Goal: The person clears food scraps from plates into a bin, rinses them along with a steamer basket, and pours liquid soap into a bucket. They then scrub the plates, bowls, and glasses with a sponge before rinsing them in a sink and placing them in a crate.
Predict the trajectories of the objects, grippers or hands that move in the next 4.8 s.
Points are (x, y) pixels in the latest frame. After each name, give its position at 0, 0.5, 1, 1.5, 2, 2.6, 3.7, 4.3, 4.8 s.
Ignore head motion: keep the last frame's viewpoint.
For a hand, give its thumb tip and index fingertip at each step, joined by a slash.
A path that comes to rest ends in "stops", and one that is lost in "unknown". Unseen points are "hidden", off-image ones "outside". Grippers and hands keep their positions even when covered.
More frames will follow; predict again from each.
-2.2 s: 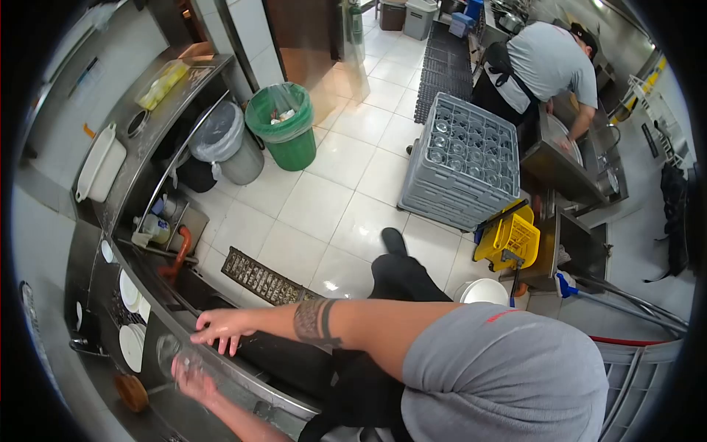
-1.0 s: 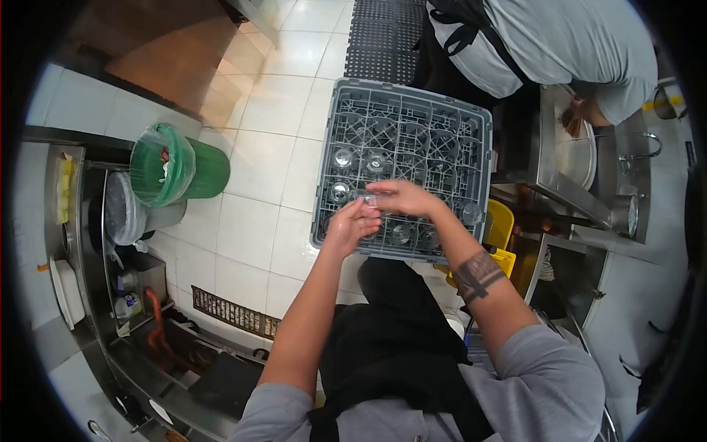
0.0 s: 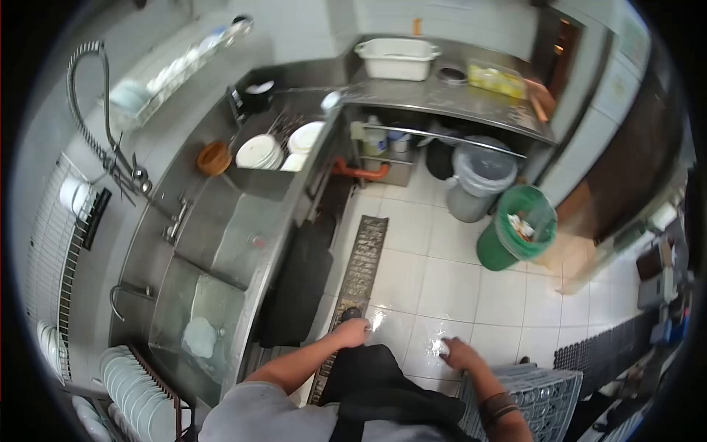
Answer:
blue-green sponge: hidden hidden (341, 33) (390, 49) (370, 38) (248, 73) (264, 102) (270, 84) (273, 82)
white rimmed plate: (256, 151) (256, 151) (256, 151) (256, 151) (253, 150) (251, 145) (258, 129) (268, 121) (281, 109)
left hand: (371, 328)/(370, 327) (239, 218)/(241, 216) (263, 139)/(253, 144) (274, 137)/(265, 137) (259, 153)/(267, 157) (254, 149)/(256, 152) (246, 135)/(242, 139) (261, 143)/(257, 146) (272, 131)/(275, 135)
right hand: (441, 353)/(444, 336) (311, 216)/(314, 209) (268, 80)/(267, 82) (391, 53)/(393, 49) (371, 42)/(375, 37) (255, 92)/(251, 93) (270, 125)/(270, 122) (276, 107)/(275, 113) (283, 97)/(280, 106)

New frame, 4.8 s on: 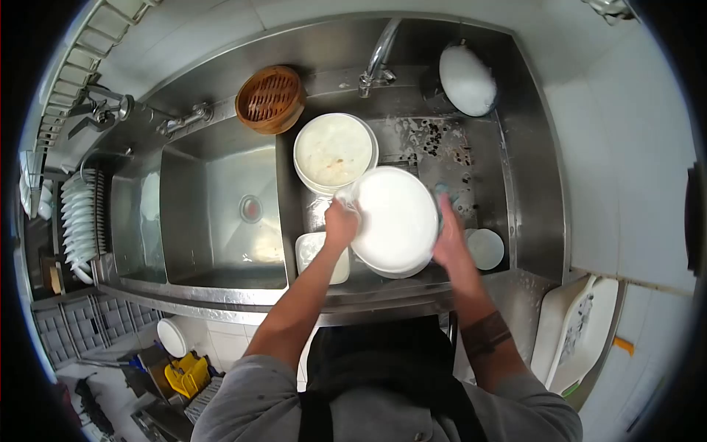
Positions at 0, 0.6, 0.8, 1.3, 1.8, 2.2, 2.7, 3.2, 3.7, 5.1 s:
blue-green sponge: (441, 193) (441, 206) (442, 214) (459, 84) (337, 132) (350, 158) (366, 190) (347, 166) (435, 197) (454, 223)
white rimmed plate: (392, 219) (402, 239) (399, 238) (387, 252) (387, 252) (387, 252) (387, 252) (387, 252) (387, 252) hidden
white rimmed plate: (334, 149) (334, 149) (332, 150) (354, 118) (369, 153) (309, 183) (303, 194) (337, 221) (369, 198) (399, 235)
left hand: (360, 196)/(358, 201) (328, 177)/(348, 184) (332, 182)/(345, 189) (341, 126)/(332, 122) (342, 137)/(330, 140) (317, 170)/(314, 166) (304, 195)/(308, 192) (348, 199)/(344, 193) (348, 198)/(348, 185) (329, 178)/(323, 186)
right hand: (438, 197)/(418, 192) (429, 214)/(435, 205) (433, 217)/(445, 209) (457, 93)/(451, 81) (359, 136)/(372, 123) (340, 193)/(338, 177) (358, 192)/(366, 187) (393, 165)/(383, 164) (413, 205)/(415, 194) (440, 231)/(449, 219)

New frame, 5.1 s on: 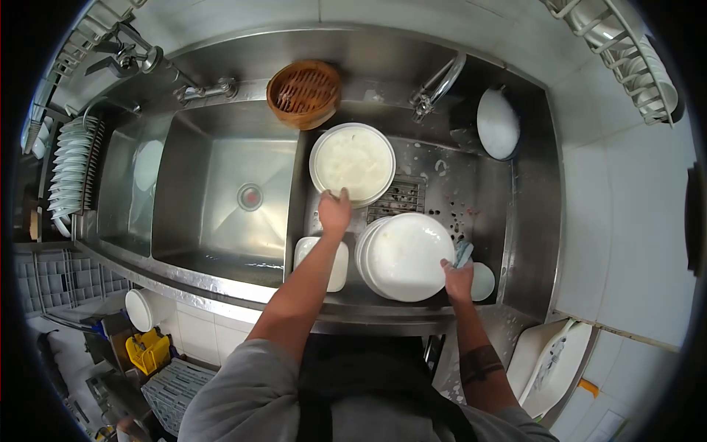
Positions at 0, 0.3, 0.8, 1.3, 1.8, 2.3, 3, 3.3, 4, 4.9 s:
blue-green sponge: (463, 254) (456, 259) (502, 118) (381, 165) hidden hidden hidden (471, 249) (461, 252) (386, 172)
white rimmed plate: (410, 256) (409, 262) (404, 273) (404, 273) (404, 273) (404, 273) hidden hidden hidden hidden
white rimmed plate: (352, 162) (356, 156) (358, 166) (385, 198) (394, 209) (406, 211) (411, 253) (415, 257) (412, 256) (402, 272)
white shallow bowl plate: hidden hidden hidden (350, 161) (350, 161) (350, 161) (350, 161) (350, 161) (352, 154) (344, 187)
left hand: (347, 186)/(338, 193) (340, 176)/(325, 181) (334, 189)/(336, 186) (354, 183)/(339, 171) (361, 192)/(358, 190) (364, 208)/(362, 200) (380, 239)/(369, 243) (356, 211)/(355, 216) (349, 185)/(352, 186) (321, 181)/(315, 170)
right hand: (442, 258)/(452, 249) (440, 258)/(452, 258) (506, 127)/(511, 105) (375, 172)/(385, 162) (372, 228)/(369, 212) (415, 245)/(417, 232) (451, 255)/(439, 243) (451, 252)/(457, 242) (452, 247)/(465, 243) (375, 171)/(388, 156)

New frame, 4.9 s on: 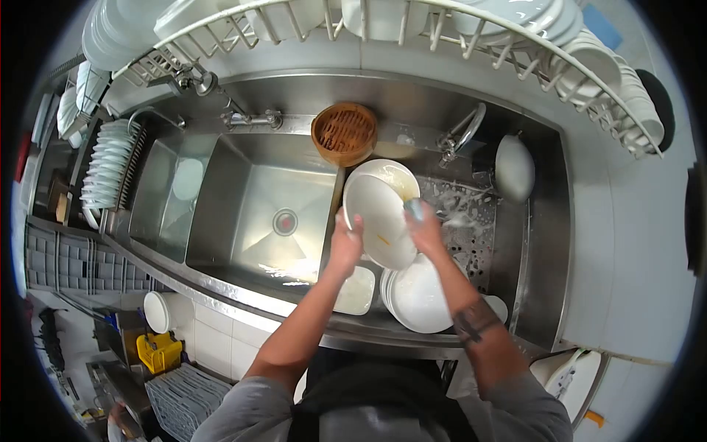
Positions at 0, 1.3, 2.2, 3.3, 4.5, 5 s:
blue-green sponge: (414, 210) (404, 273) (444, 224) hidden (453, 300) (520, 190)
white shallow bowl plate: (379, 221) (392, 210) (381, 242) (332, 238) (266, 225) (327, 182)
left hand: (358, 214)/(353, 204) (357, 218)/(353, 210) (344, 206)/(350, 211) (336, 225)/(331, 234) (263, 243)/(262, 247) (376, 220)/(383, 230)
right hand: (405, 208)/(417, 195) (406, 247)/(412, 232) (423, 236)/(427, 216) (358, 236)/(345, 226) (441, 296)/(451, 290) (514, 188)/(523, 178)

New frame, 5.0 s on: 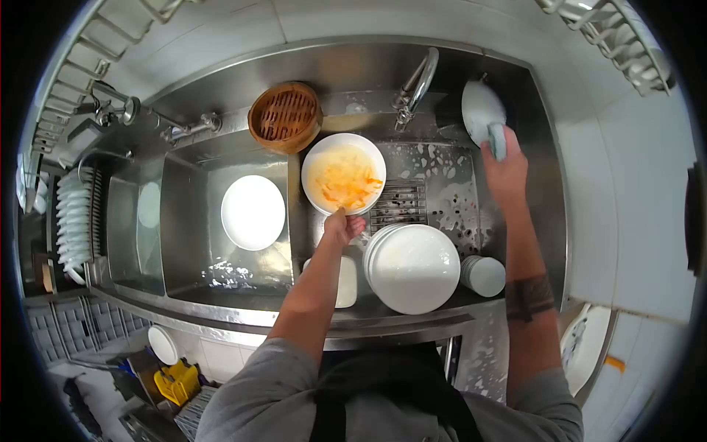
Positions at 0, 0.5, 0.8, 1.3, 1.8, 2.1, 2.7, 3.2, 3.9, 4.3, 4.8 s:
blue-green sponge: (497, 141) (428, 113) (406, 150) (471, 120) (473, 112) (468, 117) hidden hidden hidden hidden hidden
white shallow bowl plate: (344, 172) (347, 169) (347, 169) (343, 170) (368, 173) (401, 170) (382, 166) (358, 191) (343, 226) (359, 218) (346, 226)
left hand: (342, 202)/(353, 210) (346, 201)/(352, 204) (360, 195)/(369, 195) (364, 195)/(366, 193) (348, 194)/(353, 187) (350, 176)/(374, 173) (338, 164)/(354, 167) (330, 184)/(328, 173) (316, 226)/(318, 185) (327, 225)/(328, 180) (318, 198)/(315, 180)
right hand: (490, 140)/(498, 127) (435, 120)/(430, 91) (409, 162)/(399, 146) (474, 124)/(478, 101) (475, 120)/(473, 105) (465, 121)/(466, 111) (359, 195)/(356, 173) (338, 155)/(351, 132) (303, 157)/(308, 161) (322, 144)/(326, 142) (345, 179)/(350, 151)

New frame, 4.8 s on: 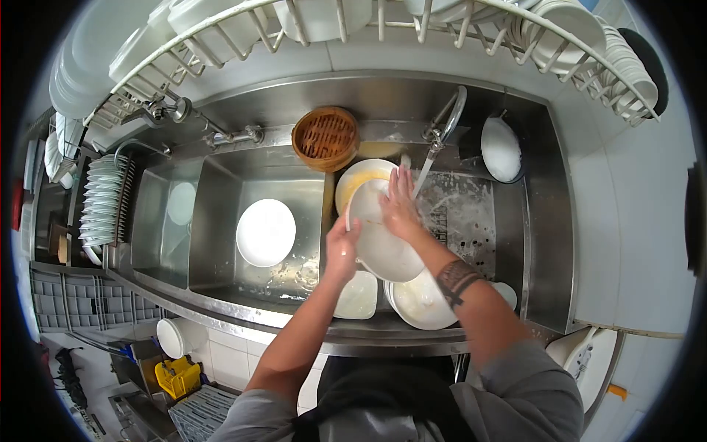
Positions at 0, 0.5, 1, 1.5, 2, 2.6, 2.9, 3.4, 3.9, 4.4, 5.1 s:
blue-green sponge: hidden hidden (440, 228) (422, 231) (405, 233) (390, 281) (350, 278) (283, 270) (379, 262) (501, 142) (498, 158)
white shallow bowl plate: (386, 230) (363, 196) (383, 221) (389, 216) (367, 218) (370, 217) (393, 241) (263, 243) (251, 245) stops
white shallow bowl plate: (362, 179) (362, 179) (362, 179) (362, 179) (362, 179) (362, 179) (362, 179) (362, 179) (362, 179) (362, 179) (377, 193)
left hand: (354, 212)/(352, 197) (328, 216)/(329, 207) (343, 214)/(348, 205) (356, 205)/(366, 202) (331, 209)/(339, 204) (340, 235)/(339, 227) (358, 233)/(359, 232) (230, 247)/(231, 245) (226, 248)/(222, 250) (366, 231)/(370, 235) (381, 215)/(389, 209)
right hand: (377, 199)/(384, 174) (390, 213)/(396, 207) (417, 236)/(428, 222) (395, 237)/(391, 223) (401, 235)/(402, 216) (392, 252)/(398, 235) (402, 194)/(387, 179) (280, 251)/(282, 247) (384, 240)/(390, 231) (500, 149)/(506, 124) (492, 146)/(488, 146)

